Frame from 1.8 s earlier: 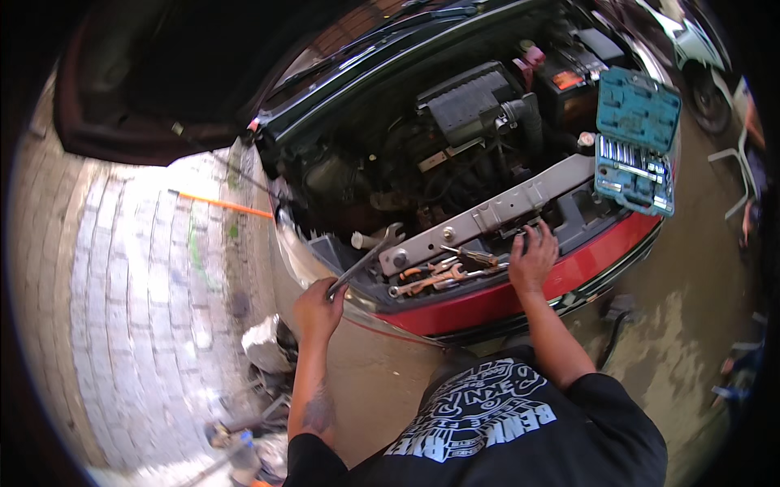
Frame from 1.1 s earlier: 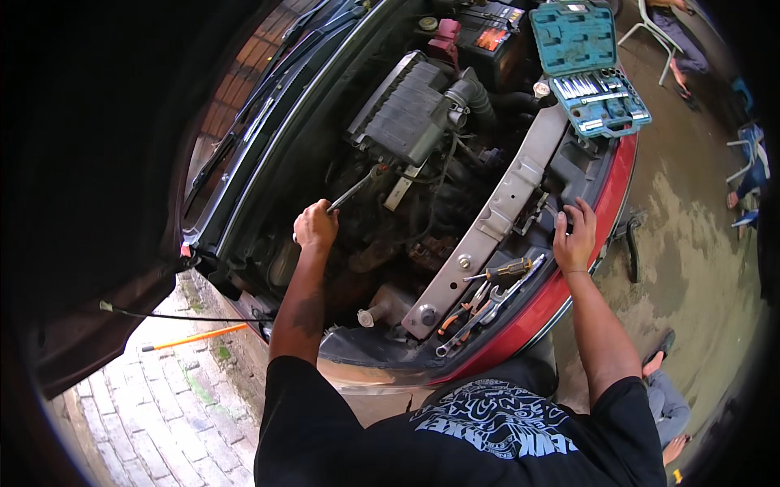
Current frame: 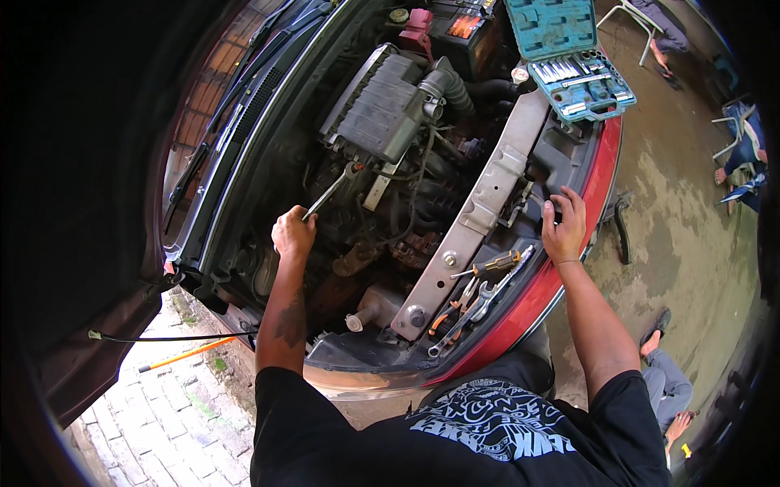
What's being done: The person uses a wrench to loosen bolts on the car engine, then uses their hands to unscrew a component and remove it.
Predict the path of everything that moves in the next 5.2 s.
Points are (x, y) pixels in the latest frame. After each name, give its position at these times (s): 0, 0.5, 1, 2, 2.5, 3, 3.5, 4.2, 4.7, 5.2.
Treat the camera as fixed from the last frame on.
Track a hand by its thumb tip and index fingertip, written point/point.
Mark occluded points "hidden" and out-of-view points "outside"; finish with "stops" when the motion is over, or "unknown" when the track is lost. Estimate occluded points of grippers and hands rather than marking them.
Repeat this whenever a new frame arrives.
large silver combination wrench: (323, 198) (325, 197) (329, 197) (347, 209) (309, 212) (304, 186) (304, 180) (315, 194) stops
left hand: (315, 215)/(306, 214) (317, 214)/(307, 212) (319, 218)/(308, 221) (318, 229)/(327, 246) (296, 224)/(279, 234) (292, 196)/(271, 199) (294, 188)/(272, 188) (301, 208)/(284, 213) (294, 204)/(275, 208) (298, 208)/(280, 215)
right hand: (549, 204)/(555, 197) (549, 205)/(555, 198) (554, 204)/(559, 197) (353, 264)/(357, 261) (548, 204)/(552, 197) (551, 214)/(554, 211) stops

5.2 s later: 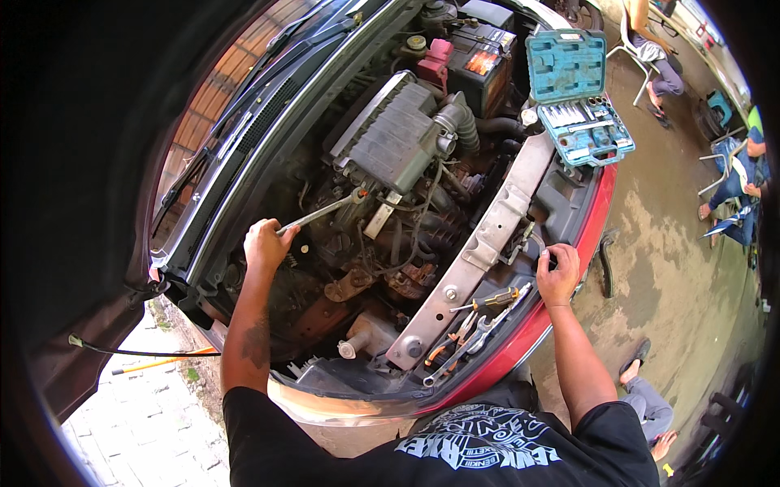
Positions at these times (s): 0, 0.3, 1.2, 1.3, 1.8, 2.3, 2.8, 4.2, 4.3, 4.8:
large silver combination wrench: (311, 217) (320, 227) (312, 196) (307, 191) (313, 168) (316, 162) (311, 171) (346, 243) (363, 255) (307, 228)
left hand: (297, 228)/(278, 233) (307, 242)/(291, 253) (291, 200)/(267, 201) (286, 191)/(263, 191) (295, 158)/(271, 152) (298, 151)/(277, 144) (296, 163)/(273, 154) (342, 269)/(342, 286) (360, 278)/(367, 293) (291, 237)/(274, 242)

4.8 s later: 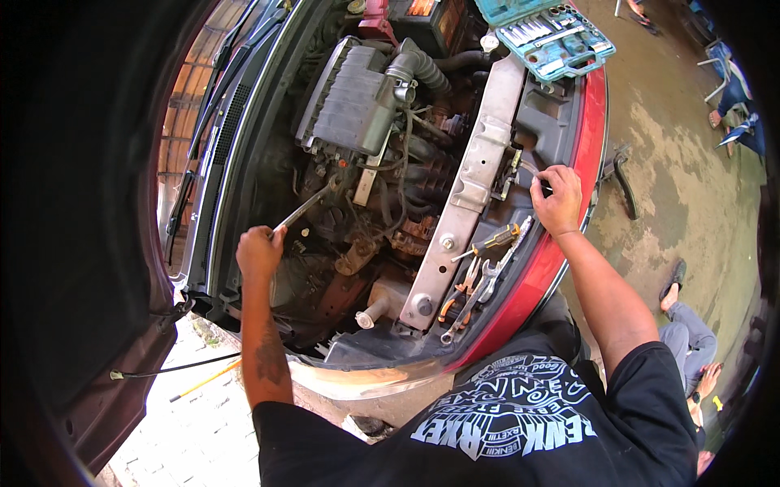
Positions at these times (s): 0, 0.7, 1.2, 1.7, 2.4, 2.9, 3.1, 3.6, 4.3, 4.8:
large silver combination wrench: (296, 214) (284, 171) (291, 164) (287, 166) (286, 176) (335, 218) (353, 221) (308, 223) (288, 175) (292, 166)
left hand: (283, 227)/(270, 236) (267, 178)/(247, 180) (277, 164)/(257, 166) (270, 168)/(250, 171) (270, 179)/(248, 190) (329, 238)/(330, 255) (361, 241)/(372, 257) (298, 237)/(290, 250) (276, 177)/(258, 181) (281, 160)/(267, 165)
right hand: (537, 180)/(541, 177) (537, 180)/(541, 177) (537, 180)/(542, 178) (537, 180)/(542, 178) (536, 181)/(542, 178) (539, 180)/(544, 178) (538, 179)/(543, 177) (535, 180)/(539, 177) (477, 271)/(474, 261) (396, 232)/(387, 218)

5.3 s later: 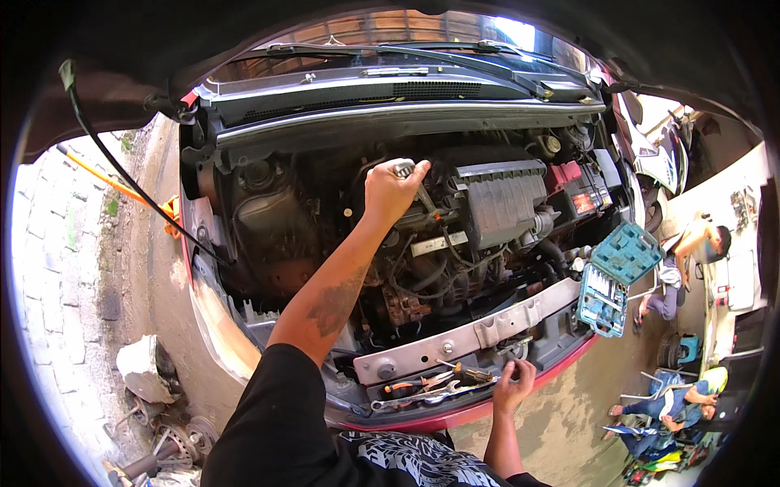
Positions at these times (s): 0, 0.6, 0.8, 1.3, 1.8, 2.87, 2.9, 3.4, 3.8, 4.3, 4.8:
large silver combination wrench: (420, 191) (391, 218) (396, 209) (433, 188) (442, 194) (387, 210) (388, 210) (389, 221) (384, 221) (416, 195) (440, 194)
left hand: (425, 166)/(414, 179) (350, 200)/(371, 213) (376, 180)/(387, 199) (448, 149)/(439, 170) (454, 160)/(443, 173) (342, 186)/(370, 203) (343, 187)/(370, 204) (340, 209)/(364, 216) (332, 210)/(353, 217) (406, 167)/(409, 177) (448, 171)/(443, 174)

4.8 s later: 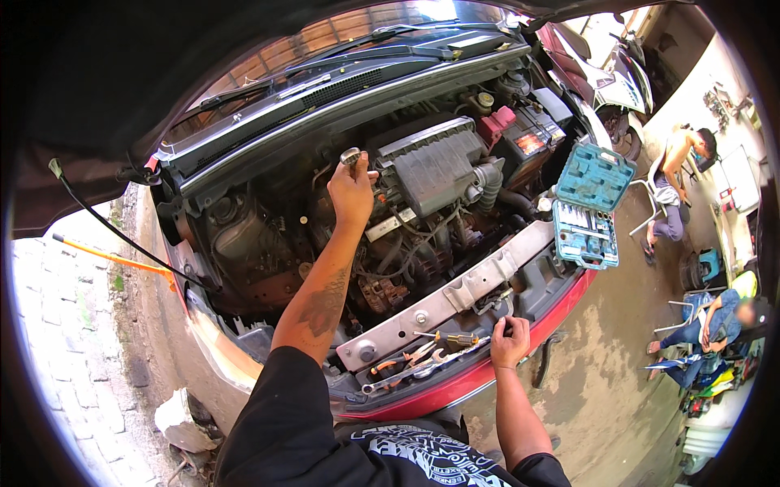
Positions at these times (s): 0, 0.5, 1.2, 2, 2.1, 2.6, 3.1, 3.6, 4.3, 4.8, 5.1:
large silver combination wrench: (364, 178) (384, 191) (357, 171) (358, 168) (357, 165) (338, 172) (336, 216) (299, 216) (334, 191) (359, 172) (369, 175)
left hand: (363, 155)/(363, 160) (391, 180)/(388, 179) (357, 155)/(355, 156) (355, 150)/(353, 152) (356, 148)/(354, 150) (329, 156)/(327, 157) (288, 220)/(298, 218) (262, 208)/(279, 211) (319, 174)/(321, 177) (357, 154)/(355, 157) (368, 155)/(364, 159)
right hand: (503, 320)/(507, 319) (502, 320)/(506, 319) (499, 320)/(503, 320) (499, 320)/(503, 320) (499, 321)/(504, 320) (499, 321)/(503, 320) (491, 320)/(497, 315) outside (492, 325)/(499, 318) (488, 323)/(491, 326) (488, 323)/(492, 327)

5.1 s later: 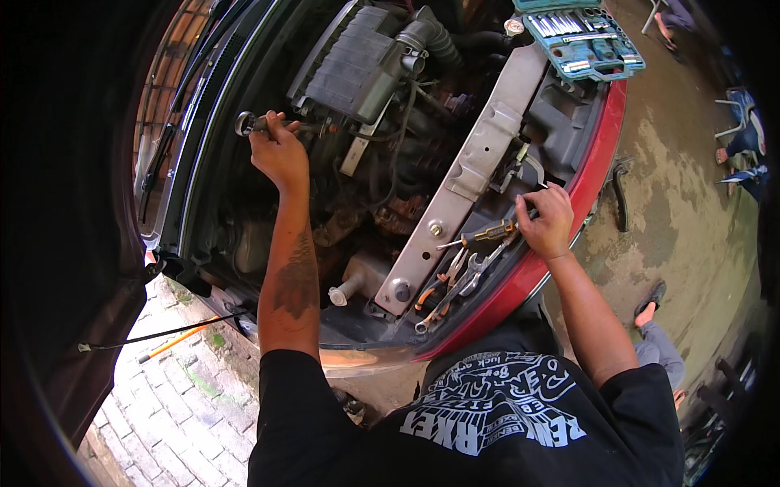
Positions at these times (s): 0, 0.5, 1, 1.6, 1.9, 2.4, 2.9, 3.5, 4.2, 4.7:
large silver combination wrench: (290, 125) (296, 124) (286, 138) (281, 185) (282, 175) (275, 147) (277, 157) (285, 155) (290, 168) (281, 161)
left hand: (271, 112)/(276, 116) (287, 110)/(292, 113) (272, 131)/(276, 131) (246, 193)/(256, 189) (254, 169)/(259, 165) (260, 147)/(263, 139) (254, 168)/(256, 157) (263, 166)/(264, 156) (270, 185)/(267, 180) (258, 174)/(255, 178)

